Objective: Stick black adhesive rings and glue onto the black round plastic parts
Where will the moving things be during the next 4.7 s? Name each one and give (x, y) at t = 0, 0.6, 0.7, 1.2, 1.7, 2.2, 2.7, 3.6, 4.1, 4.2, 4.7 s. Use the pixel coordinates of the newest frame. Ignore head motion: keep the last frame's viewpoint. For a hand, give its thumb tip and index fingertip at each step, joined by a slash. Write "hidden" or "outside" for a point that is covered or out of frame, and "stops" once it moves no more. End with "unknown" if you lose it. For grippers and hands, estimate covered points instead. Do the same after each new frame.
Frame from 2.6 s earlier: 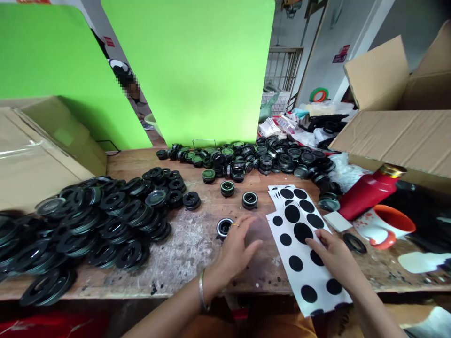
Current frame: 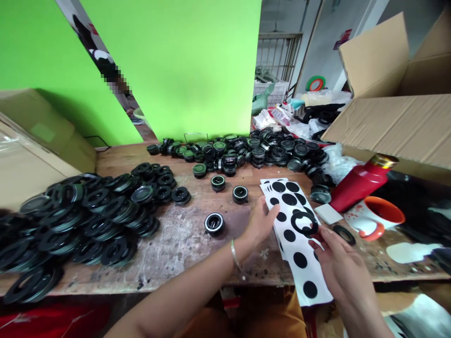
black round plastic part: (214, 224) (214, 224) (214, 224) (214, 224) (215, 228) (223, 251) stops
black adhesive ring: (304, 222) (239, 248) (237, 255) (240, 252) (244, 248) (233, 250) (227, 247) stops
left hand: (281, 207)/(276, 200) (239, 254)/(234, 252) (236, 262)/(233, 259) (218, 283)/(222, 249) (220, 241)/(212, 214) (211, 252)/(210, 249) (214, 248)/(215, 255) (212, 247)/(214, 253) (215, 246)/(213, 246) (216, 247)/(215, 246) (220, 239)/(216, 244)
right hand: (322, 230)/(317, 228) (258, 248)/(258, 237) (249, 255)/(243, 248) (221, 274)/(215, 280) (248, 246)/(254, 251) (239, 245)/(240, 245) (235, 244)/(236, 241) (234, 244)/(236, 243) (234, 245)/(236, 250) (233, 245)/(238, 254) (224, 236)/(234, 241)

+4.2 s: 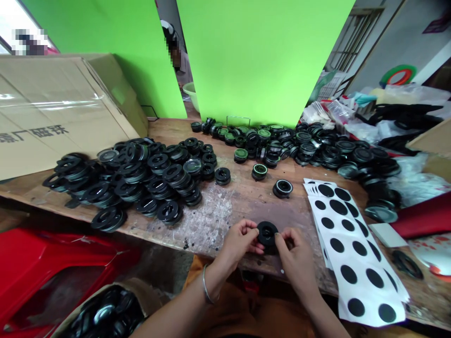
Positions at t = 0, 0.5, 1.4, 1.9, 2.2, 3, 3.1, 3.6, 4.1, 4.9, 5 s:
white sticker sheet with small black dots: (351, 255) (351, 255) (351, 255) (351, 255) (349, 258) (279, 263) (276, 269) (270, 271) (265, 268) hidden hidden
black round plastic part: (266, 235) (266, 237) (249, 203) (220, 168) stops
black adhesive ring: (266, 233) (266, 235) (249, 202) (220, 166) stops
black adhesive ring: hidden hidden hidden hidden (340, 204) (280, 235) (279, 237) (269, 240) (314, 242) hidden hidden
left hand: (262, 230)/(257, 228) (266, 224)/(258, 227) (249, 201)/(241, 199) (233, 180)/(221, 175) (285, 220)/(277, 218) (279, 236)/(275, 235) (275, 236)/(271, 236) (266, 247)/(266, 239) (265, 260)/(267, 248) (296, 250)/(293, 248) (295, 250)/(291, 248)
right hand: (279, 233)/(281, 243) (269, 222)/(276, 229) (284, 247)/(284, 242) (353, 230)/(358, 226) (342, 220)/(353, 214) (281, 238)/(278, 235) (275, 236)/(271, 238) (270, 234)/(270, 245) (323, 239)/(319, 244) unknown

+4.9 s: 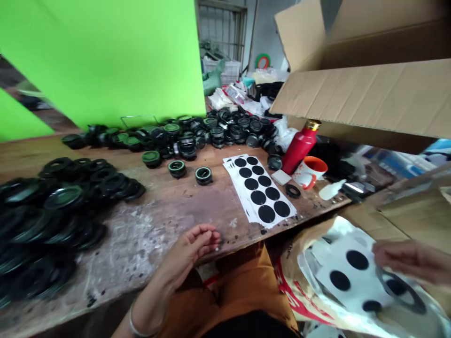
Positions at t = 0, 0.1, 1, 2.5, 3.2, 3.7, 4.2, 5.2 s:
black round plastic part: (203, 176) (203, 176) (203, 176) (195, 230) (197, 230) stops
black adhesive ring: hidden hidden (172, 228) (204, 226) (194, 229) (194, 229) (194, 230) (198, 230)
left hand: (213, 232)/(215, 230) (212, 233)/(213, 232) (156, 237)/(166, 233) (183, 247)/(188, 217) (172, 235)/(177, 242) (171, 234)/(176, 242) (175, 234)/(175, 240) (185, 223)/(179, 230)

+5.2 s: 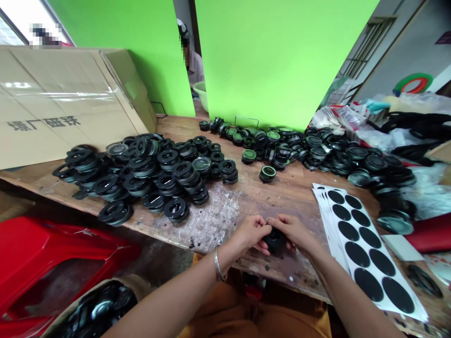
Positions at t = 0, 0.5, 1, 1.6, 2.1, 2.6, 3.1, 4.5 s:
black round plastic part: (274, 239) (271, 239) (212, 182) stops
black round plastic part: (268, 174) (268, 174) (268, 174) (268, 174) (275, 181) (267, 203) (267, 209) (267, 208)
black adhesive ring: (274, 238) (271, 236) (212, 180) stops
left hand: (277, 227)/(266, 229) (277, 234)/(266, 231) (232, 197)/(219, 190) (251, 179)/(242, 164) (281, 188)/(275, 176) (275, 216)/(269, 197) (280, 223)/(269, 202) (278, 220)/(271, 203)
right hand: (267, 219)/(278, 230) (274, 228)/(278, 234) (281, 241)/(280, 246) (281, 241)/(279, 248) (281, 239)/(279, 246) (280, 239)/(278, 246) (278, 240)/(276, 245) (346, 208)/(347, 208)

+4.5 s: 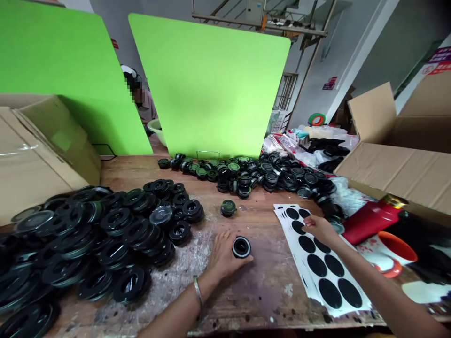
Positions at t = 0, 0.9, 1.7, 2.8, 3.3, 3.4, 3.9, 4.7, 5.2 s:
white sticker sheet with large black circles: (321, 255) (317, 251) (312, 252) (308, 250) (315, 250) (317, 252) (321, 256) (316, 258) (316, 258)
black adhesive ring: hidden (322, 263) (316, 274) (315, 277) (319, 275) (321, 279) (386, 309) (253, 265) (262, 255)
left hand: (252, 259)/(243, 240) (320, 269)/(315, 270) (324, 283)/(313, 273) (309, 262)/(302, 261) (310, 265)/(300, 261) (309, 261)/(299, 259) (318, 270)/(303, 262) (256, 271)/(248, 268) (239, 258)/(235, 249)
right hand: (304, 226)/(304, 225) (333, 263)/(330, 258) (319, 276)/(312, 264) (312, 267)/(308, 267) (320, 270)/(318, 274) (321, 271)/(322, 277) (384, 310)/(394, 306) (268, 270)/(268, 266) (269, 259)/(271, 263)

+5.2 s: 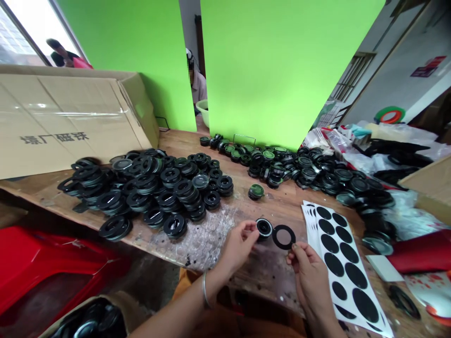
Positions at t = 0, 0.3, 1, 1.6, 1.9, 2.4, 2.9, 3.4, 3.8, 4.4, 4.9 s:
black round plastic part: (263, 228) (266, 232) (266, 242) (266, 242) (265, 243) (266, 242) (266, 243) (266, 243) (266, 243) (267, 245) (251, 220)
black adhesive ring: (284, 237) (273, 231) (267, 240) (267, 240) (266, 240) (266, 241) (266, 241) (266, 241) (266, 241) (266, 242) (250, 220)
left hand: (261, 232)/(258, 224) (263, 223)/(257, 225) (257, 236)/(256, 242) (259, 234)/(255, 242) (259, 235)/(256, 241) (262, 235)/(255, 239) (262, 237)/(258, 235) (259, 240)/(260, 236) (260, 239)/(260, 235) (253, 226)/(257, 236) (252, 220)/(244, 217)
right hand: (291, 242)/(292, 247) (283, 233)/(283, 235) (277, 240)/(276, 239) (275, 238)/(277, 240) (275, 239)/(276, 242) (274, 240)/(275, 242) (276, 241)/(278, 246) (275, 242)/(281, 248) (272, 241)/(280, 240) (255, 235)/(268, 235) (274, 262)/(280, 243)

